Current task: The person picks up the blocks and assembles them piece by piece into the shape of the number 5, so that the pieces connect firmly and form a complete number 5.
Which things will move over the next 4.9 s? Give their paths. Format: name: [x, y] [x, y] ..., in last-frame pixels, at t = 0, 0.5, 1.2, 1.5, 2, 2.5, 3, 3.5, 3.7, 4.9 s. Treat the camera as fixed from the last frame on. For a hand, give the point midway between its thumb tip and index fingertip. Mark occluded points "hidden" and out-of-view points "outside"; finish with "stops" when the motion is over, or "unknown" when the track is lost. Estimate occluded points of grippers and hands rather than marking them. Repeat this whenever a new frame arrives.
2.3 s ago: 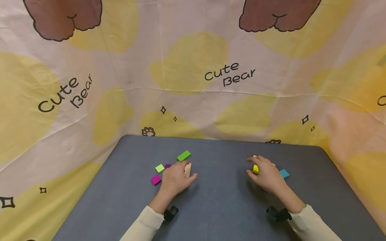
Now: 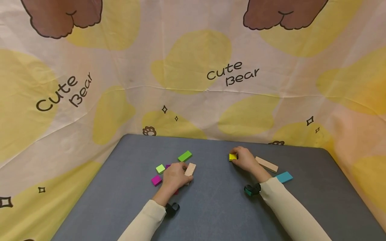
long plain wooden block: [189, 172] [196, 169] [212, 157] [216, 155] stops
left hand: [188, 173] [195, 169] [211, 157] [215, 155] [216, 155] [217, 156] [217, 156] [217, 156] [217, 156] [186, 155]

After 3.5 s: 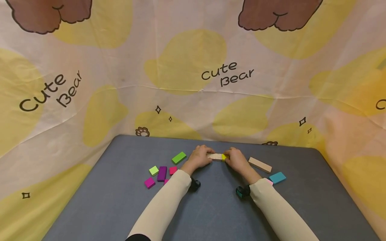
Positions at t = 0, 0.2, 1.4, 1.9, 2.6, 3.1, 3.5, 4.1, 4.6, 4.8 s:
green rectangular block: [179, 157] [179, 157] [181, 156] [182, 156] [186, 157] [191, 155] [196, 155] stops
left hand: [212, 157] [211, 157] [180, 156] [181, 157] [185, 157] [190, 156] [195, 156] stops

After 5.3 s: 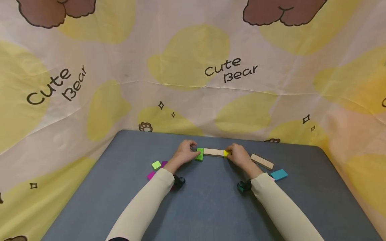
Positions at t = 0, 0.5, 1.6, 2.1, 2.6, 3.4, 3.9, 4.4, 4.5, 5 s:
magenta rectangular block: [170, 185] [170, 185] [170, 185] [170, 182] [170, 182] [183, 177] [191, 174] [197, 172] stops
left hand: [197, 149] [189, 149] [175, 172] [170, 182] [169, 183] [183, 177] [191, 175] [197, 172] stops

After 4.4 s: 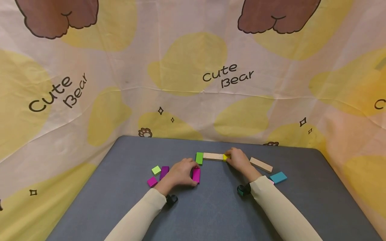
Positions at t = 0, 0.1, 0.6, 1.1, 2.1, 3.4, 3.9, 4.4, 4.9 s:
right hand: [224, 157] [224, 157] [224, 158] [224, 157] [224, 157] [241, 157] [252, 161] stops

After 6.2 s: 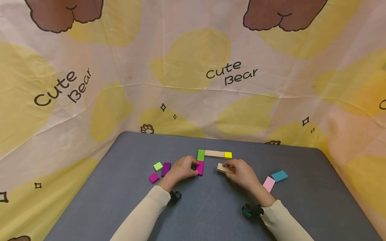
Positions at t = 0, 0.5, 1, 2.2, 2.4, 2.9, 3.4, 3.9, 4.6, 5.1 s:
long plain wooden block: [227, 170] [216, 174] stops
right hand: [222, 170] [212, 175] [209, 176] [207, 175] [209, 174] [220, 174] [237, 175] [252, 177] [262, 181] [262, 182]

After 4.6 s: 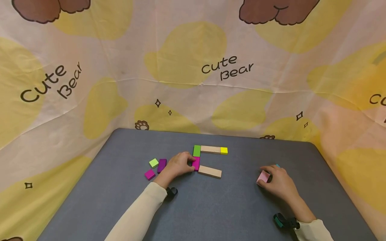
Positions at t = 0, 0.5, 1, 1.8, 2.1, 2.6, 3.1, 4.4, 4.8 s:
light pink rectangular block: [264, 177] [263, 178] [262, 178] [248, 179] [240, 181] [231, 182] [224, 182] stops
right hand: [257, 176] [258, 177] [257, 178] [243, 179] [236, 181] [226, 182] [220, 183] [218, 184] [219, 180]

